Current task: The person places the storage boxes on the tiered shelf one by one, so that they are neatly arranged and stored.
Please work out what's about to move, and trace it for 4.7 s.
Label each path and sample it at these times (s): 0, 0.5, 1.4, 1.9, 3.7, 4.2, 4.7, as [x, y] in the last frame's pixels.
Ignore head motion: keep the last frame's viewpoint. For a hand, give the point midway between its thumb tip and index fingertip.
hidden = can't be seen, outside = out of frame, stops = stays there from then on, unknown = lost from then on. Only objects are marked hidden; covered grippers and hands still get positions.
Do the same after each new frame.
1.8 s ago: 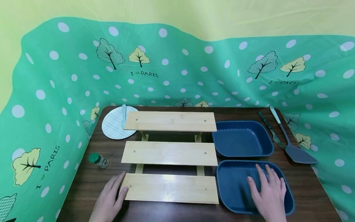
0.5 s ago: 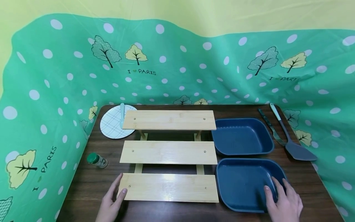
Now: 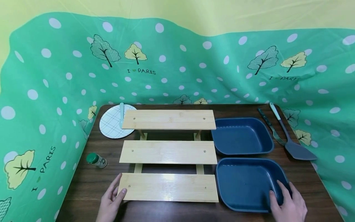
dark blue plastic storage box: [253, 185] [253, 185] [253, 185] [253, 185] hidden hidden [264, 179]
right hand: [284, 187] [289, 191] [293, 194] [295, 196] unknown

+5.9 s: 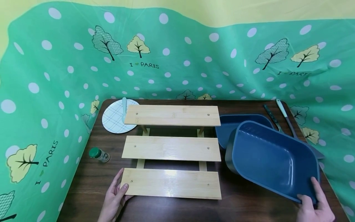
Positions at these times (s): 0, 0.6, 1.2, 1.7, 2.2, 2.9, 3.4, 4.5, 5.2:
dark blue plastic storage box: [273, 162] [271, 157] [267, 147] [267, 141] [267, 134] [263, 125] [261, 121] [241, 109] [233, 105]
right hand: [320, 188] [319, 184] [314, 174] [313, 166] [312, 158] [309, 147] [306, 142] [284, 126] [276, 119]

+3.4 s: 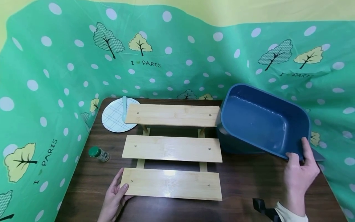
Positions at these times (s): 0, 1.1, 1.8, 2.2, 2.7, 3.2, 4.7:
dark blue plastic storage box: [263, 123] [244, 110] [236, 106] [233, 104] [229, 104] [225, 103] [210, 101]
right hand: [309, 144] [287, 128] [279, 120] [276, 118] [273, 116] [268, 114] [251, 111]

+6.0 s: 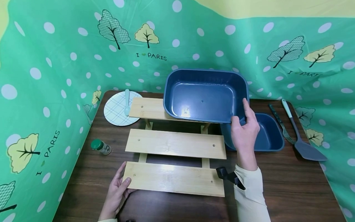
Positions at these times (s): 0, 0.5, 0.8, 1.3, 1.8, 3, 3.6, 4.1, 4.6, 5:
dark blue plastic storage box: [206, 97] [205, 97] [204, 98] [199, 97] [196, 97] stops
right hand: [247, 106] [243, 108] [242, 107] [237, 106] [233, 105] [229, 105] [233, 106] [257, 109] [273, 120] [280, 130]

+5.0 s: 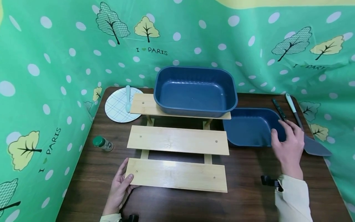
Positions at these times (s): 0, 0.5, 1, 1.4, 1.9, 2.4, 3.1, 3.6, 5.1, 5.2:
right hand: [285, 125] [284, 133] [286, 135] [286, 135] [287, 135] [287, 136] [289, 137] [289, 137] [297, 137] [297, 138]

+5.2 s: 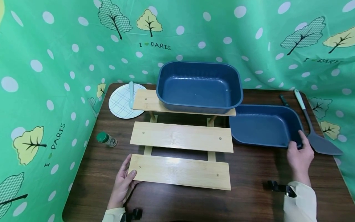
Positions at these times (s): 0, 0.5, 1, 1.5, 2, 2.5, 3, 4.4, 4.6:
dark blue plastic storage box: [265, 126] [272, 127] [277, 126] [283, 127] [284, 131] [286, 134] [285, 138] [279, 146] [278, 147]
right hand: [306, 136] [314, 139] [320, 140] [327, 146] [331, 151] [335, 157] [334, 162] [329, 170] [329, 172]

